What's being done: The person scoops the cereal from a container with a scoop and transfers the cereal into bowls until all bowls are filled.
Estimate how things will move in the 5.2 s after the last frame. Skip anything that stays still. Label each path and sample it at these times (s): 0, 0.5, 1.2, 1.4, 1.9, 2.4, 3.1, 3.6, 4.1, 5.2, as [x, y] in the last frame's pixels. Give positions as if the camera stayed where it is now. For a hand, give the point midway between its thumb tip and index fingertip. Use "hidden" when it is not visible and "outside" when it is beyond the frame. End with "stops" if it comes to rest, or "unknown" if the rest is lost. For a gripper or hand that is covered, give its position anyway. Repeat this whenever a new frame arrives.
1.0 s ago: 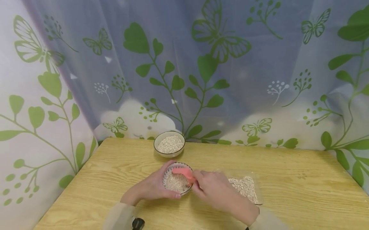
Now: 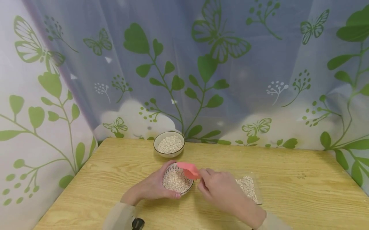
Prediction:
pink plastic scoop: [190, 171] [201, 169] [232, 180] [233, 186] [239, 190] [250, 185] [251, 179] [252, 189] [242, 184] [233, 189]
left hand: [179, 173] [178, 173] [178, 170] [183, 169] [206, 171] [230, 177] [227, 179] stops
right hand: [201, 177] [215, 172] [247, 179] [249, 184] [255, 187] [262, 181] [257, 173] [257, 179] [255, 181] [248, 189]

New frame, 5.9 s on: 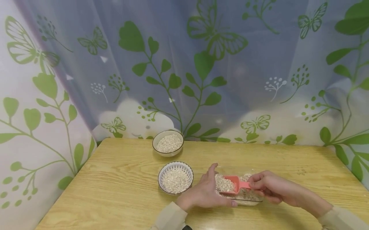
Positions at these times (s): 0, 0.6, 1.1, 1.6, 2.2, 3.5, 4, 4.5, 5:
pink plastic scoop: [232, 185] [240, 181] [249, 169] [250, 168] [248, 169] [239, 159] [224, 158] [208, 159] [192, 167]
right hand: [248, 185] [256, 183] [264, 178] [265, 176] [266, 174] [255, 166] [240, 165] [223, 164] [206, 168]

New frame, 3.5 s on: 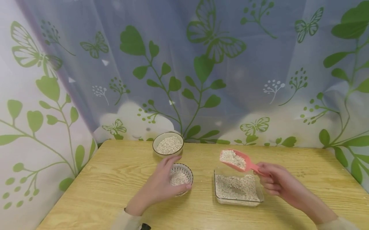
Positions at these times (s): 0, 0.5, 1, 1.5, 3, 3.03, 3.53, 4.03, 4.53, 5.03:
pink plastic scoop: [238, 161] [223, 160] [208, 160] [192, 168] [189, 169] [190, 168] [218, 167] [234, 178] [250, 189] [245, 190]
white bowl with blue patterned rim: [178, 179] [178, 179] [177, 180] [177, 179] [177, 179] [177, 179] [178, 179] [178, 179] [178, 179] [185, 173]
left hand: [187, 167] [179, 169] [178, 172] [177, 173] [178, 173] [177, 173] [179, 174] [185, 178] [186, 178] [193, 171]
right hand: [254, 167] [239, 166] [222, 165] [206, 170] [201, 175] [202, 174] [233, 170] unknown

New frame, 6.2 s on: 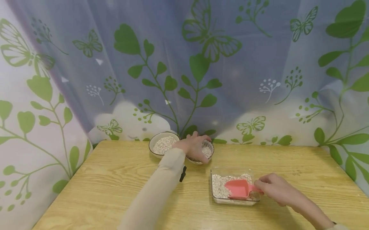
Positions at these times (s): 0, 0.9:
left hand: [208, 149] [198, 153]

